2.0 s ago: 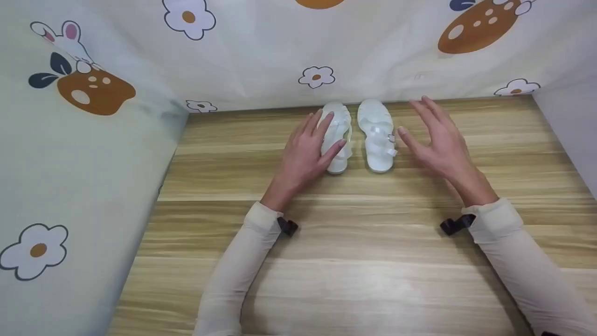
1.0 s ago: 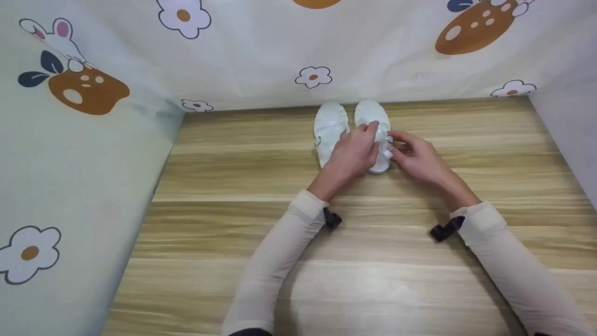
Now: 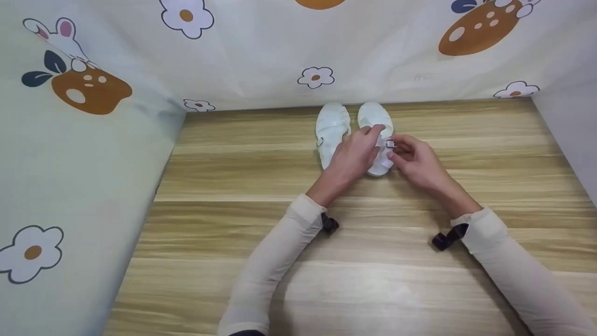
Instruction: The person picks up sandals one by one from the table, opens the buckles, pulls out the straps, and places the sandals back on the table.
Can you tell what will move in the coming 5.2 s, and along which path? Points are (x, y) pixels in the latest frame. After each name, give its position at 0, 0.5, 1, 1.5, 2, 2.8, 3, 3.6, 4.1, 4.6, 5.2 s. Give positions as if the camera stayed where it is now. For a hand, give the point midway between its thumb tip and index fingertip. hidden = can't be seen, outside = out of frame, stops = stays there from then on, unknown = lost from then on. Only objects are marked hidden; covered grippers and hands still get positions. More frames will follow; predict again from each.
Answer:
white buckle sandal: (377, 139) (375, 154) (370, 164) stops
left hand: (377, 141) (377, 160) (370, 172) (371, 168) (380, 174) (383, 175) stops
right hand: (383, 150) (384, 168) (380, 179) (378, 179) (384, 179) stops

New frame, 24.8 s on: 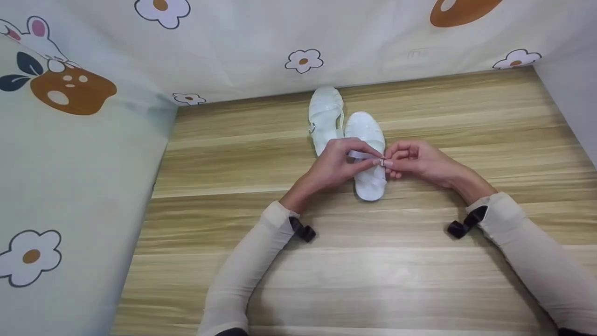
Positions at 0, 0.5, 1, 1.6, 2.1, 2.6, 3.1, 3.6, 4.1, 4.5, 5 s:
white buckle sandal: (368, 156) (368, 156) (367, 157) (367, 155) (370, 149) (373, 126) (369, 118) stops
left hand: (375, 162) (371, 154) (367, 148) (359, 163) (367, 154) (377, 131) (375, 119) (384, 131) (331, 112) (311, 121) (313, 127)
right hand: (383, 168) (384, 168) (381, 167) (379, 160) (371, 160) (377, 136) (374, 124) (378, 116) (347, 116) (330, 124) (329, 133)

